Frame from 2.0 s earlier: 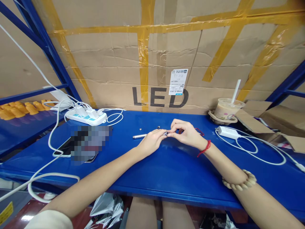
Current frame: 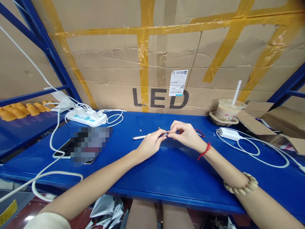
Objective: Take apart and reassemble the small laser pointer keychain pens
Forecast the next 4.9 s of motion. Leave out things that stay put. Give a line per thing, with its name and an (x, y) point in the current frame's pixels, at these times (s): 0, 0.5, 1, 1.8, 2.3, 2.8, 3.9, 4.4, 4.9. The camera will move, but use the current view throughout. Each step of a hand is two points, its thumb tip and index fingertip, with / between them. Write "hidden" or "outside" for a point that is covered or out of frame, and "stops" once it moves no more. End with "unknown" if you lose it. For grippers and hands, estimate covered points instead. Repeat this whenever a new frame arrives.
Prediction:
left hand: (165, 136)/(168, 136) (164, 135)/(168, 130) (165, 134)/(170, 133) (167, 136)/(169, 141) (167, 136)/(170, 136) (165, 132)/(171, 132) (165, 138)/(167, 142) (164, 135)/(169, 135) (165, 135)/(168, 135)

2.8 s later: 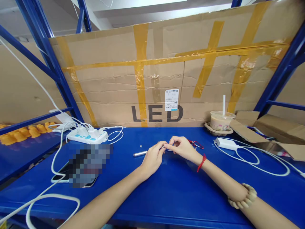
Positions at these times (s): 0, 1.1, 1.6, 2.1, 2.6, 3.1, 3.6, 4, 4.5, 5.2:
left hand: (165, 147)/(170, 146) (165, 152)/(168, 156) (164, 149)/(169, 150) (164, 149)/(168, 150) (165, 149)/(168, 149) (164, 147)/(165, 146) (164, 147)/(166, 146) (164, 147)/(166, 146) (163, 147)/(167, 146) (166, 150)/(170, 150)
right hand: (164, 146)/(170, 148) (166, 154)/(173, 155) (165, 149)/(168, 151) (165, 150)/(167, 150) (166, 150)/(168, 150) (165, 147)/(166, 148) (167, 145)/(167, 147) (167, 145)/(166, 147) (168, 145)/(167, 148) (169, 149)/(171, 152)

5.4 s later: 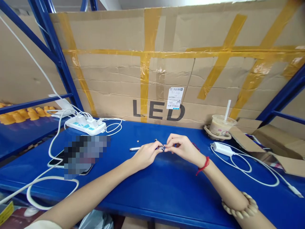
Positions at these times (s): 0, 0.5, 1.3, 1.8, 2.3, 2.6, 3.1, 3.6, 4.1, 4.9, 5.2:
left hand: (161, 148)/(164, 150) (164, 152)/(166, 154) (165, 150)/(169, 146) (162, 143)/(164, 146) (166, 148)/(164, 156) (166, 150)/(168, 156) (165, 152)/(167, 152) (164, 153)/(167, 150) (164, 153)/(167, 150) (162, 149)/(166, 151) (164, 153)/(169, 153)
right hand: (164, 149)/(168, 152) (166, 152)/(171, 155) (166, 148)/(168, 151) (169, 148)/(169, 147) (168, 148)/(164, 145) (168, 150)/(167, 150) (167, 152)/(168, 152) (167, 151)/(168, 153) (167, 152)/(168, 154) (167, 149)/(163, 151) (167, 151)/(167, 155)

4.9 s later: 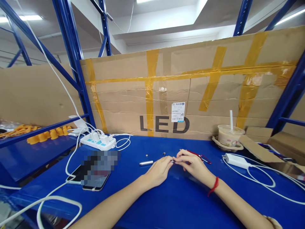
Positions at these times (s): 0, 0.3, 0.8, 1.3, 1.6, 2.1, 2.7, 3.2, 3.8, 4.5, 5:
left hand: (172, 162)/(176, 164) (174, 166)/(180, 166) (174, 167)/(180, 166) (174, 164)/(180, 161) (171, 162)/(174, 162) (169, 162)/(170, 161) (172, 165)/(175, 163) stops
right hand: (177, 161)/(173, 164) (177, 163)/(177, 169) (176, 166)/(181, 170) (175, 162)/(181, 165) (174, 162)/(179, 165) (174, 165)/(169, 160) (177, 164)/(174, 165) (176, 166)/(175, 165) stops

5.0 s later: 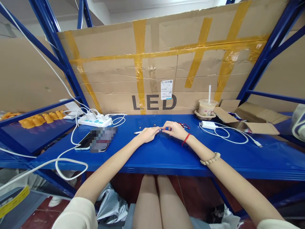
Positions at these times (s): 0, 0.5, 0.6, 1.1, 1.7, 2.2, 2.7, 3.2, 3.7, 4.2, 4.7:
small blue laser pointer pen: (160, 130) (160, 129) (160, 131) (161, 131) (161, 132) (161, 131) (161, 130) (161, 128) (158, 125) (157, 124) (159, 126)
left hand: (159, 131)/(161, 130) (159, 131)/(161, 130) (159, 131)/(162, 130) (160, 131)/(163, 131) (161, 133)/(162, 134) (161, 132)/(163, 132) (161, 131)/(165, 129) (160, 128)/(162, 130) (157, 126)/(159, 127) (156, 124)/(159, 125) (158, 127)/(161, 127)
right hand: (162, 131)/(162, 131) (162, 131)/(162, 131) (162, 131)/(162, 131) (163, 130)/(163, 132) (162, 131)/(165, 134) (161, 131)/(166, 133) (161, 129)/(167, 132) (163, 128)/(162, 126) (169, 128)/(169, 126) (163, 129)/(162, 127) (165, 126)/(163, 123)

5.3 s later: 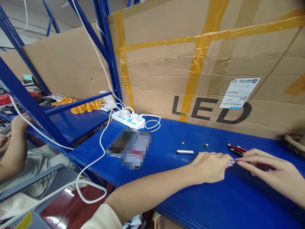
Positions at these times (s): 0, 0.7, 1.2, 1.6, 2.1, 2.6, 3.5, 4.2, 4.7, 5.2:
small blue laser pointer pen: (232, 162) (233, 163) (233, 162) (234, 162) (238, 167) (233, 168) (235, 168) (235, 162) (236, 161) (235, 166)
left hand: (232, 165)/(231, 164) (233, 165)/(231, 163) (235, 165)/(234, 159) (236, 165)/(236, 158) (239, 171)/(235, 164) (235, 171)/(232, 166) (237, 171)/(240, 164) (235, 164)/(235, 161) (233, 160)/(234, 165) (237, 167)/(235, 169)
right hand: (240, 166)/(237, 164) (237, 165)/(240, 167) (237, 165)/(237, 166) (239, 167)/(236, 166) (243, 170)/(246, 175) (239, 174)/(244, 178) (237, 172)/(246, 177) (241, 166)/(243, 169) (244, 166)/(237, 162) (243, 170)/(245, 174)

